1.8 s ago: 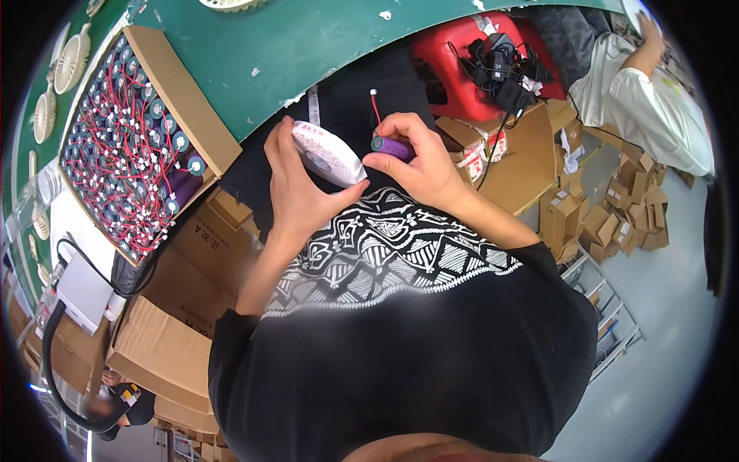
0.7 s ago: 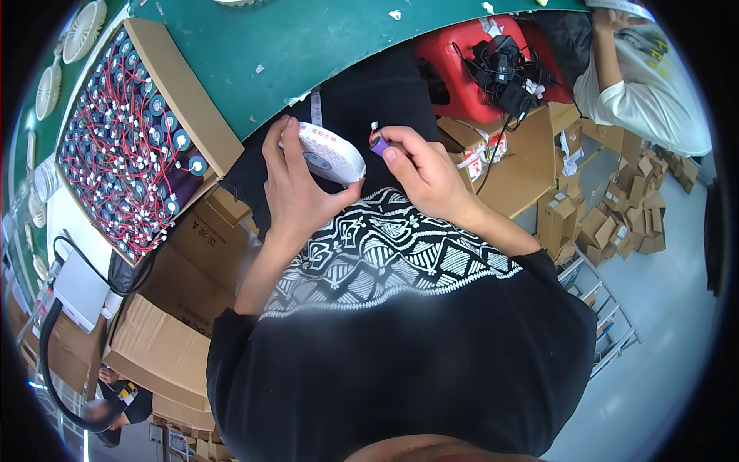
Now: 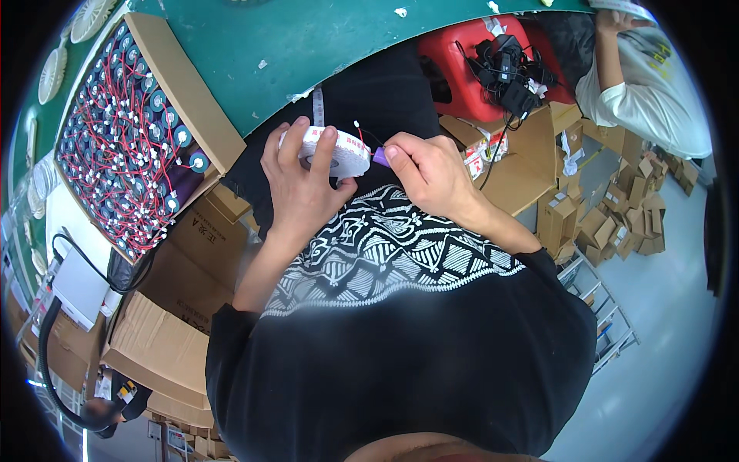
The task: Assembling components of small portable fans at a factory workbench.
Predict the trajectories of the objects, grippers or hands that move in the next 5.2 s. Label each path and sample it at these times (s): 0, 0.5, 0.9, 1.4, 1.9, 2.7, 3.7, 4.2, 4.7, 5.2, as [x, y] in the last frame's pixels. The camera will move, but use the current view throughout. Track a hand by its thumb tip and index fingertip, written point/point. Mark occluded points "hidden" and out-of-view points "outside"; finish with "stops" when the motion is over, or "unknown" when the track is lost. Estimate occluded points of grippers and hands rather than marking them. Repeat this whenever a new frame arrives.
white double-sided tape roll: [335, 152] [334, 153] [337, 151] [340, 153] [340, 147] [350, 137] [345, 145] [334, 146] [339, 153] [339, 154]
purple battery with wire lead: [386, 157] [385, 160] [383, 156] [386, 164] [390, 159] [384, 153] [389, 156] [369, 151] [380, 161] [387, 163]
left hand: [338, 173]/[331, 126] [339, 173]/[337, 131] [343, 173]/[330, 123] [355, 180]/[312, 112] [354, 177]/[313, 105] [375, 181]/[327, 93] [364, 181]/[335, 92] [356, 176]/[315, 101] [355, 177]/[321, 108] [355, 180]/[323, 111]
right hand: [387, 148]/[390, 155] [387, 148]/[391, 159] [382, 147]/[386, 156] [376, 161]/[373, 153] [382, 149]/[379, 145] [385, 139]/[376, 130] [381, 150]/[381, 139] [369, 153]/[380, 137] [374, 168]/[379, 148] [373, 175]/[379, 174]

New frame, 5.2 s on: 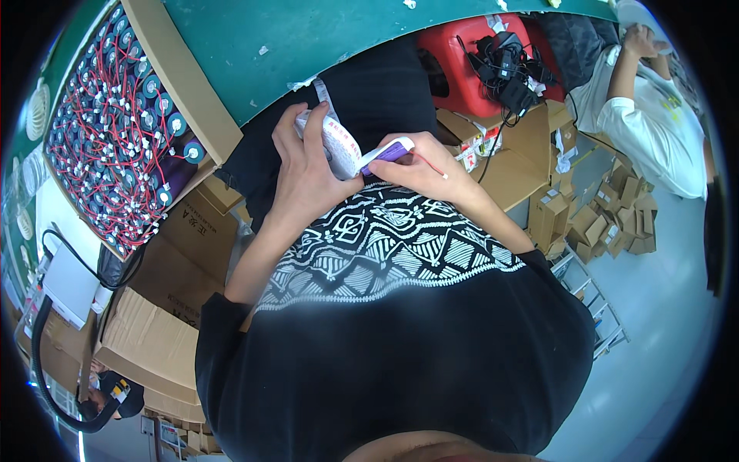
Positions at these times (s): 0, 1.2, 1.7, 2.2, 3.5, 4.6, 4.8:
white double-sided tape roll: [337, 146] [349, 147] [348, 146] [349, 152] [367, 47] [367, 48] [392, 91]
purple battery with wire lead: [386, 156] [525, 29] outside outside outside outside hidden
left hand: [352, 172]/[323, 101] [355, 178]/[348, 114] [354, 174]/[344, 112] [353, 179]/[346, 118] [351, 95]/[398, 18] [363, 102]/[404, 18] [385, 146]/[434, 62]
right hand: [371, 167]/[377, 166] [455, 23]/[479, 10] outside outside outside outside outside

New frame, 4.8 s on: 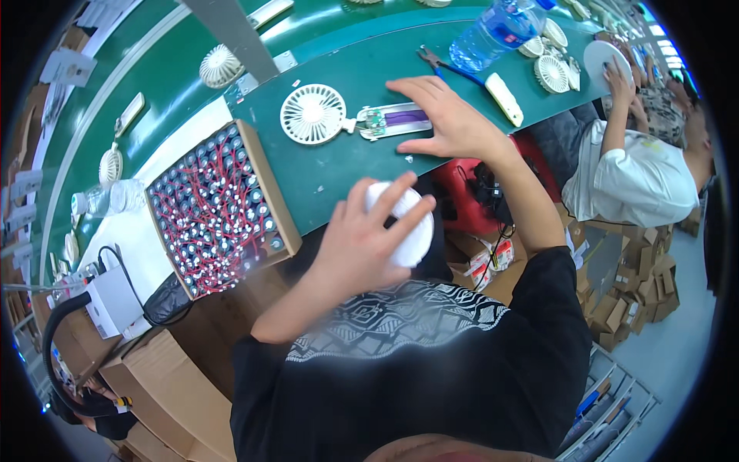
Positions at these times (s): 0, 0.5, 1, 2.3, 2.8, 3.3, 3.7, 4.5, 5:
white double-sided tape roll: [401, 223] [353, 274] [346, 257] [343, 263] [352, 258] [355, 255] [358, 253] [355, 253] [324, 259]
white fan with open handle: [346, 121] [355, 121] outside outside outside outside outside outside hidden
white fan with open handle: [234, 51] [234, 51] [234, 51] [314, 19] [305, 166] stops
white fan with open handle: [114, 147] [114, 147] [114, 147] [114, 147] [114, 147] [148, 103] [206, 32] [316, 101] [293, 111]
left hand: [397, 262]/[426, 201] [356, 303]/[360, 247] [353, 286]/[344, 236] [350, 288]/[342, 233] [355, 279]/[354, 255] [357, 272]/[360, 266] [360, 279]/[357, 252] [357, 277]/[345, 224] [353, 278]/[320, 225]
right hand: [397, 141]/[388, 89] [351, 139]/[369, 114] outside [350, 25]/[358, 16] [315, 39]/[315, 22] [181, 96]/[170, 90] [243, 28]/[239, 19] [343, 101]/[329, 82] [421, 130]/[422, 120]

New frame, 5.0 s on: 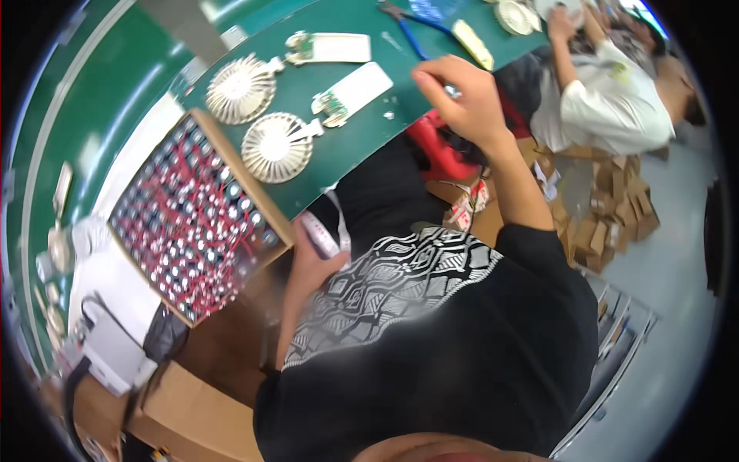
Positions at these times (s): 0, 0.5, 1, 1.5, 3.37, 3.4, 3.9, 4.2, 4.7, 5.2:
white double-sided tape roll: [320, 234] [332, 234] [334, 230] [333, 233] [329, 232] [329, 232] [327, 231] [340, 226] [353, 227] [355, 216]
purple battery with wire lead: [284, 231] [279, 226] [282, 237] [376, 234] [370, 230] [372, 231] [367, 231] [372, 226] [380, 213] [380, 217]
left hand: [353, 250]/[309, 199] [352, 246]/[304, 202] [358, 250]/[307, 206] [355, 251]/[302, 204] [342, 254]/[309, 207] [342, 254]/[309, 207] [344, 249]/[296, 204] [350, 254]/[307, 198] [368, 248]/[340, 191] [372, 244]/[332, 182]
right hand: [424, 88]/[424, 78] [296, 227]/[286, 211] [309, 224]/[307, 209] [374, 220]/[351, 216] [366, 239]/[368, 222] [368, 240]/[369, 224] [366, 237]/[367, 224] [369, 228]/[376, 219] [377, 221]/[381, 204] [374, 219]/[380, 208]

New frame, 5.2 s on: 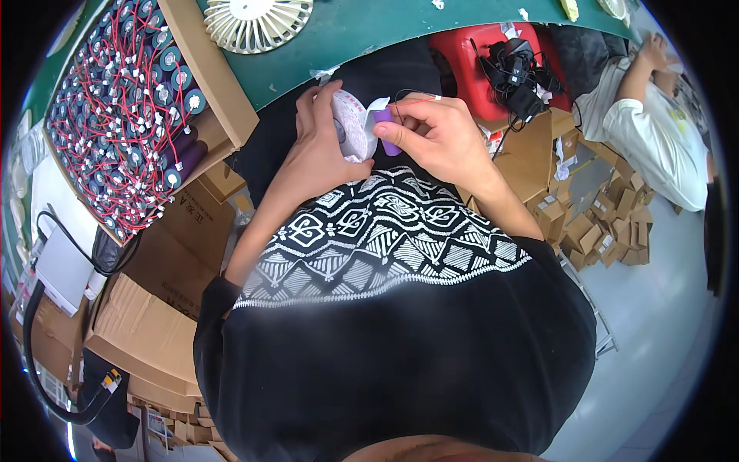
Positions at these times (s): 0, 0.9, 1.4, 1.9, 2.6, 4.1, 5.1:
white double-sided tape roll: [352, 125] [360, 113] [367, 113] [348, 106] [356, 124] stops
purple battery with wire lead: [387, 132] [403, 122] [405, 114] [389, 104] [393, 123] [495, 70] outside
white fan with open handle: [271, 21] [271, 21] [271, 21] [271, 21] [271, 21] [271, 21] [324, 5]
left hand: [367, 163]/[329, 78] [381, 138]/[331, 76] [380, 150]/[348, 75] [360, 140]/[323, 69] [357, 158]/[355, 88] [355, 153]/[356, 97] [362, 155]/[356, 97]
right hand: [377, 132]/[387, 120] [394, 121]/[409, 118] [398, 112]/[407, 111] [388, 107]/[392, 96] [379, 142]/[388, 142] [493, 65]/[500, 41] outside

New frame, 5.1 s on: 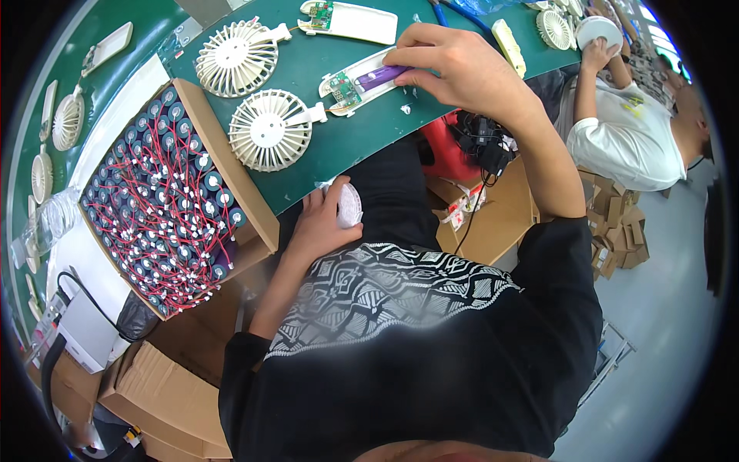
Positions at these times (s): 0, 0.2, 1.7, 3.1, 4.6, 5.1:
white double-sided tape roll: [348, 204] hidden [357, 144] [350, 144] [351, 238] [340, 225]
purple battery with wire lead: [381, 76] [378, 76] [355, 67] [362, 74] [260, 102] outside
white fan with open handle: [312, 114] [311, 116] [289, 90] [296, 89] [250, 86] outside
right hand: [403, 78]/[393, 60] [396, 80]/[385, 62] [358, 76]/[362, 55] [369, 86]/[369, 60] [273, 123]/[276, 55] outside

